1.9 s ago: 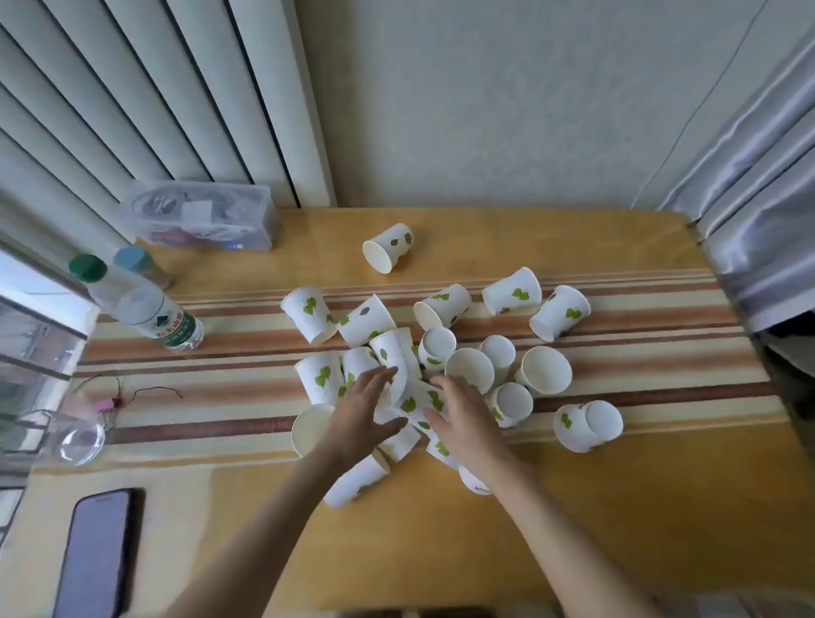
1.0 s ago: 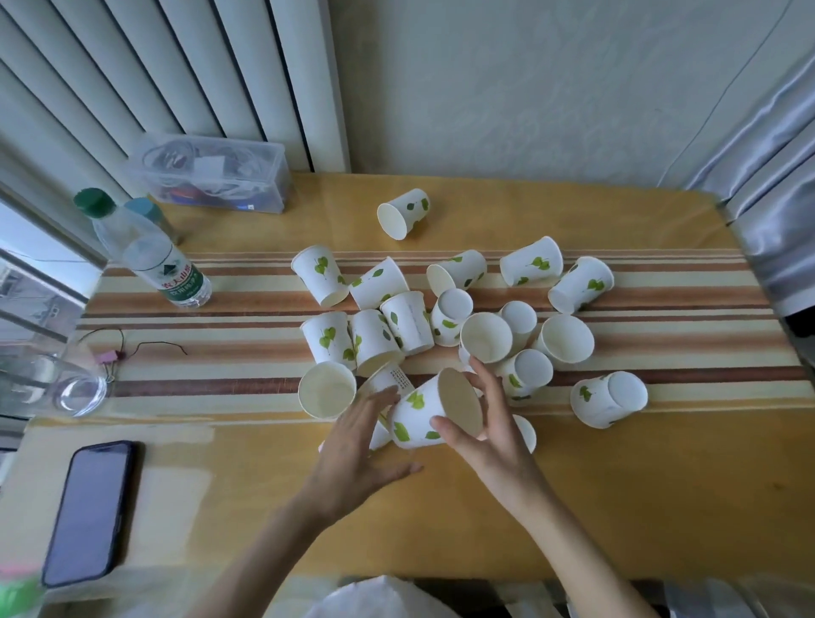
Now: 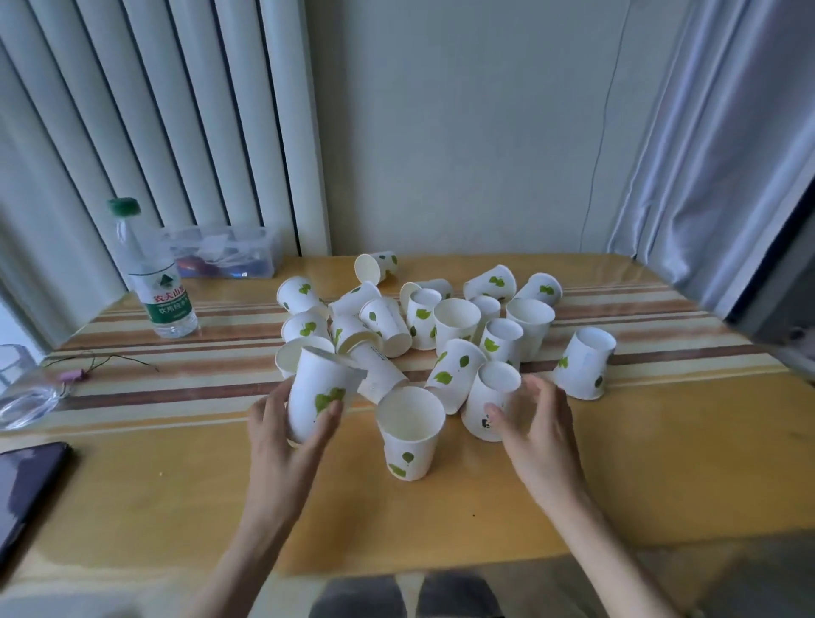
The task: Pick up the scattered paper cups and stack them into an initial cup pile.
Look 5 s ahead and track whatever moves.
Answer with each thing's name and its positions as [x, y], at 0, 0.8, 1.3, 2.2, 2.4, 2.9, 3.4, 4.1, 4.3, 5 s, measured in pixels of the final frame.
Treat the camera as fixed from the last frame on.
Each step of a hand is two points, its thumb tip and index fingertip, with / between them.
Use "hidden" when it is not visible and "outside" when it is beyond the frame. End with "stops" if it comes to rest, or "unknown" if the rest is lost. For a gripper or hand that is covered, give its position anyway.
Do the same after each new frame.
leaf-print paper cup: [321, 395] [411, 412] [410, 418] hidden hidden hidden hidden hidden hidden hidden
panda-print paper cup: [492, 401] [495, 393] [443, 375] [415, 424] [415, 424] [415, 424] hidden hidden hidden hidden
leaf-print paper cup: [301, 358] [301, 358] [301, 358] [308, 371] [312, 369] [367, 334] [415, 412] hidden hidden hidden
leaf-print paper cup: [455, 375] [455, 375] [455, 375] [455, 375] [440, 366] [467, 360] [499, 378] [416, 385] [408, 408] [411, 408]
left hand: [341, 409]/[313, 377] [436, 457]/[403, 392] [429, 474]/[401, 408] [337, 397]/[285, 353] [335, 380]/[283, 344] [385, 355]/[329, 287] [438, 442]/[394, 366] [414, 476]/[373, 398] [407, 472]/[388, 418] [355, 373]/[326, 364]
right hand: [482, 407]/[515, 377] [471, 414]/[502, 380] [446, 367]/[465, 318] [464, 360]/[483, 368] [432, 344]/[478, 359] [460, 348]/[493, 322] [496, 378]/[528, 341] [411, 417]/[433, 346] [410, 430]/[419, 375] [484, 361]/[505, 349]

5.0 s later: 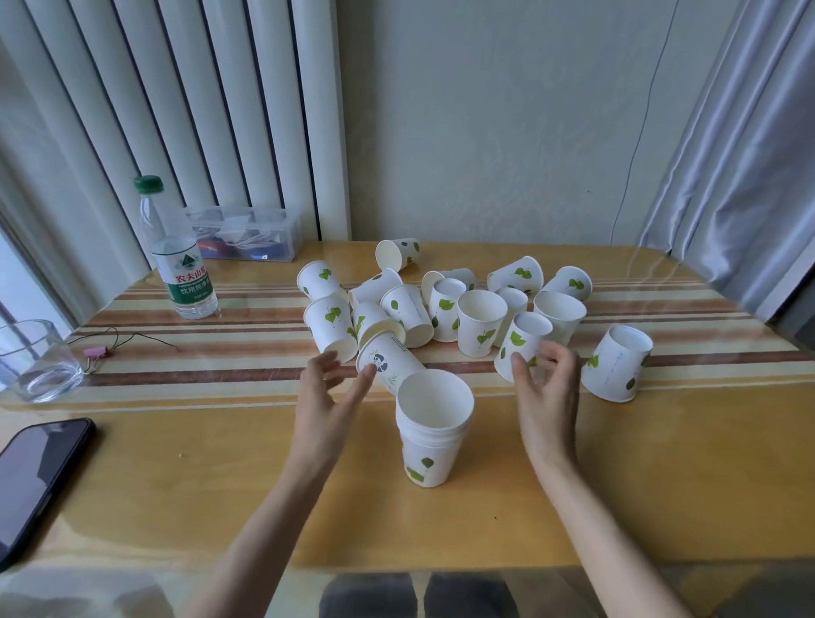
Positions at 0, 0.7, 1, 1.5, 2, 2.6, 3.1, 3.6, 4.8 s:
panda-print paper cup: [388, 362] [395, 319] [439, 366] [435, 407] hidden hidden hidden hidden hidden
leaf-print paper cup: [523, 347] [533, 333] [535, 349] [490, 348] [423, 404] [435, 403] [435, 403] hidden hidden
leaf-print paper cup: [331, 327] [331, 327] [331, 327] [331, 327] [331, 327] [331, 324] [350, 300] [458, 378] hidden
leaf-print paper cup: [480, 322] [480, 322] [480, 322] [480, 322] [480, 322] [482, 317] [506, 329] [526, 332] [434, 385]
left hand: [377, 365]/[347, 354] [389, 320]/[353, 296] [448, 392]/[412, 315] [447, 446]/[398, 364] [378, 441]/[347, 379] [345, 314]/[305, 316] [367, 309]/[296, 258] [464, 421]/[421, 320] [381, 363]/[358, 319]
right hand: [511, 358]/[533, 347] [510, 337]/[538, 324] [519, 346]/[545, 340] [464, 336]/[479, 283] [400, 389]/[390, 376] [459, 322]/[506, 300] [490, 333]/[530, 301] [518, 339]/[562, 305] [461, 324]/[459, 316]

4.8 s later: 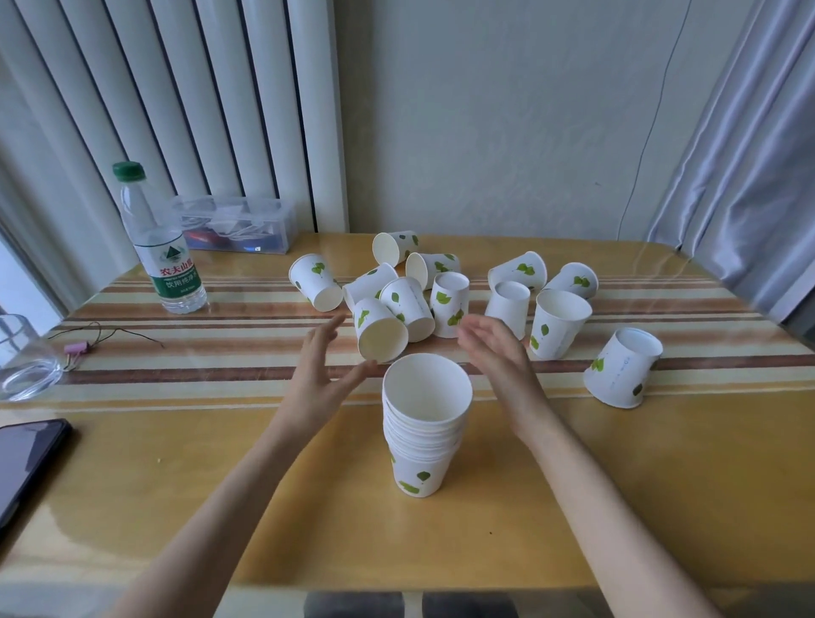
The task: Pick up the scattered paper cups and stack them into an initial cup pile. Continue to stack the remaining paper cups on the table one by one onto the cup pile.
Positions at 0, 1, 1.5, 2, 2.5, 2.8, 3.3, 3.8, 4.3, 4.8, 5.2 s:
leaf-print paper cup: [378, 330] [376, 327] [380, 350] [418, 296] [429, 388] [428, 387] hidden hidden hidden hidden hidden
leaf-print paper cup: [450, 303] [469, 316] [483, 361] [497, 351] [530, 339] [505, 297] [419, 384] [429, 388] [429, 388] [429, 388] hidden
leaf-print paper cup: [316, 282] [316, 282] [316, 282] [316, 282] [316, 282] [316, 282] [316, 282] [316, 282] [320, 274] [384, 272] [435, 334]
leaf-print paper cup: [407, 308] [407, 308] [407, 308] [407, 308] [407, 308] [407, 308] [407, 308] [448, 303] [445, 304] [477, 308] [530, 294]
left hand: [372, 365]/[349, 317] [389, 357]/[373, 301] [404, 384]/[368, 321] [440, 323]/[390, 221] [426, 415]/[421, 352] [421, 425]/[394, 347] [410, 457]/[405, 396] [336, 305]/[304, 297] [331, 266]/[312, 285] [397, 292]/[353, 204] [437, 379]/[401, 259]
right hand: [458, 325]/[456, 316] [452, 315]/[482, 301] [455, 391]/[489, 363] [473, 377]/[508, 348] [530, 355]/[551, 337] [546, 282]/[566, 246] [385, 408]/[384, 331] [432, 298]/[464, 303] [440, 296]/[466, 281] [467, 306]/[500, 260] [524, 296]/[580, 258]

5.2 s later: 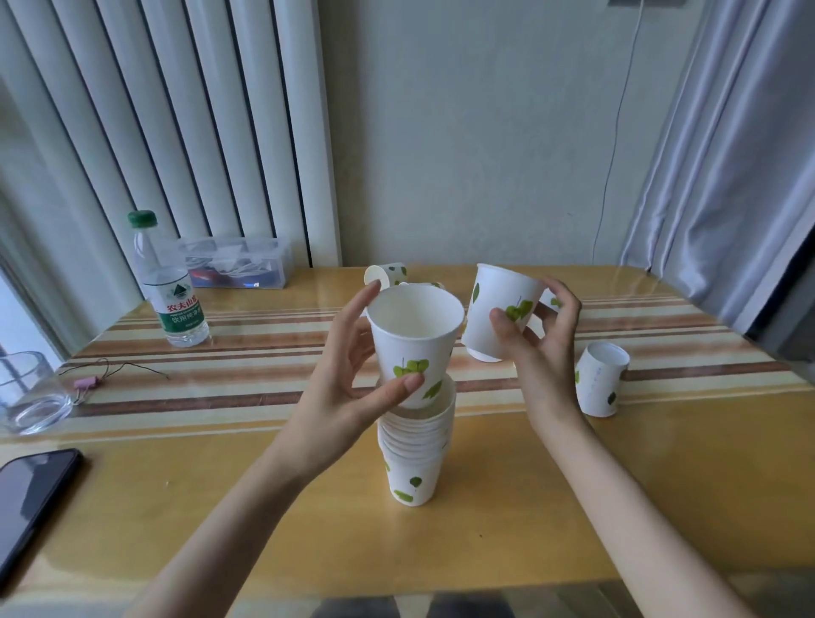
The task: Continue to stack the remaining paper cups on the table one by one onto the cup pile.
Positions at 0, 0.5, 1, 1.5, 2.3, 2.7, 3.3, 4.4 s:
leaf-print paper cup: [413, 482] [413, 482] [403, 466] [395, 425] stops
leaf-print paper cup: [415, 343] [412, 388] hidden hidden hidden hidden hidden hidden
leaf-print paper cup: [500, 311] [450, 330] [410, 371] [394, 340] [394, 340] [394, 340] hidden hidden
leaf-print paper cup: [365, 316] [365, 316] [365, 316] [365, 316] [367, 306] [345, 284] [378, 291] hidden
leaf-print paper cup: [415, 294] [415, 294] [415, 294] [415, 294] [414, 296] [419, 275] [456, 265] [392, 330]
left hand: [420, 382]/[386, 284] [429, 449]/[378, 354] [418, 452]/[397, 389] [365, 392]/[354, 348] [377, 320]/[359, 289] [358, 288]/[321, 255] [393, 322]/[358, 246] [407, 406]/[382, 355]
right hand: [495, 313]/[540, 278] [446, 350]/[490, 290] [418, 390]/[417, 344] [441, 326]/[417, 320] [406, 314]/[412, 276] [410, 267]/[430, 247] [466, 255]/[472, 233] [392, 346]/[398, 299]

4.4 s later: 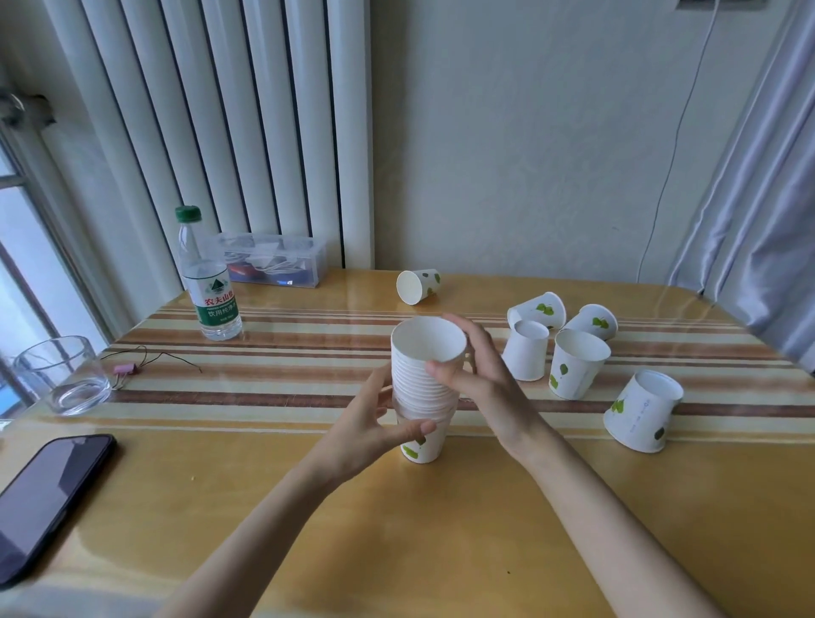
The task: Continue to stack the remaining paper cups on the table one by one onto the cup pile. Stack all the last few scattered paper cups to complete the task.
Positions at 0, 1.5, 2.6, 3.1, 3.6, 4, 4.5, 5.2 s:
leaf-print paper cup: [423, 442] [382, 388] stops
leaf-print paper cup: [428, 344] [381, 301] [381, 301] hidden hidden hidden hidden hidden
leaf-print paper cup: [577, 363] [579, 357] [425, 231] [382, 302] [381, 298] hidden hidden hidden
plain white paper cup: [525, 350] [525, 350] [329, 237] [289, 266] [394, 247] [382, 299] [374, 295] [374, 295]
leaf-print paper cup: [643, 410] [643, 410] [643, 410] [643, 410] [643, 410] [643, 410] [643, 410] [647, 382]
left hand: [438, 426]/[414, 367] [523, 364]/[494, 328] [340, 238]/[293, 224] [282, 276]/[291, 265] [401, 338]/[342, 286] [389, 359]/[370, 329] [486, 425]/[489, 410] [548, 330]/[525, 293]
right hand: [428, 363]/[435, 312] [550, 363]/[604, 354] [413, 214]/[453, 188] [364, 309]/[396, 266] [384, 231]/[416, 203] [365, 294]/[388, 268] [578, 379]/[587, 357] [618, 398]/[657, 382]

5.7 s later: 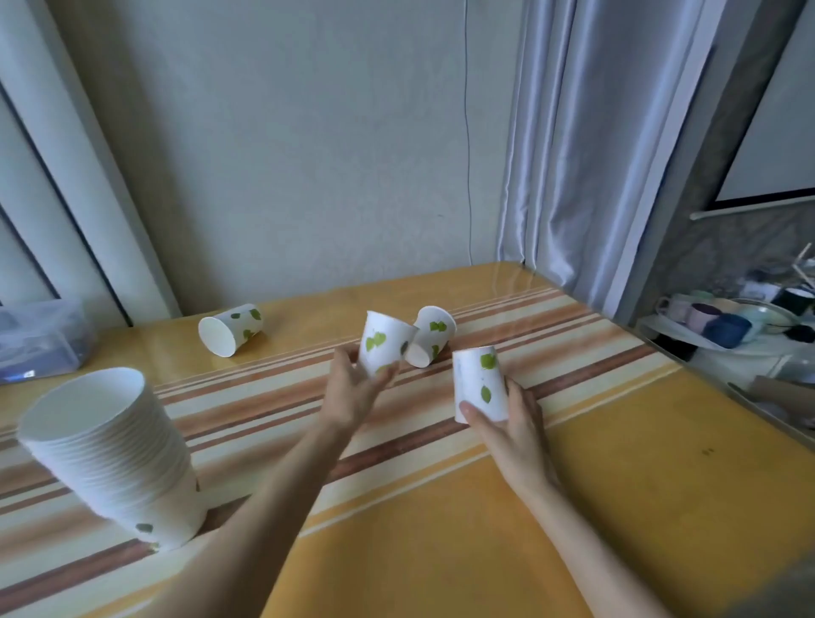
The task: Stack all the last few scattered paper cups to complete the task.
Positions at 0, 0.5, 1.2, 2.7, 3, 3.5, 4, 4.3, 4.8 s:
leaf-print paper cup: [383, 344] [147, 324] [71, 400] hidden hidden hidden hidden hidden hidden
leaf-print paper cup: [480, 385] [323, 367] [110, 296] [78, 389] stops
leaf-print paper cup: [429, 335] [429, 335] [429, 335] [429, 334] [398, 327] [395, 329] [401, 342] [424, 396] [389, 368]
leaf-print paper cup: [230, 330] [230, 330] [230, 330] [230, 330] [230, 330] [227, 322] [321, 360] [345, 439] [271, 394]
left hand: [395, 362]/[364, 350] [198, 373]/[66, 271] [122, 448]/[6, 379] [309, 359]/[275, 333] [275, 329]/[215, 327] [241, 334]/[226, 336] [298, 356]/[304, 348] [350, 429]/[350, 415] [329, 402]/[192, 316]
right hand: [460, 409]/[488, 380] [331, 387]/[357, 349] [98, 267]/[162, 215] [418, 320]/[458, 309] [387, 327]/[407, 295] [391, 325]/[404, 309] [394, 354]/[426, 309] [413, 425]/[440, 357] [370, 404]/[408, 324]

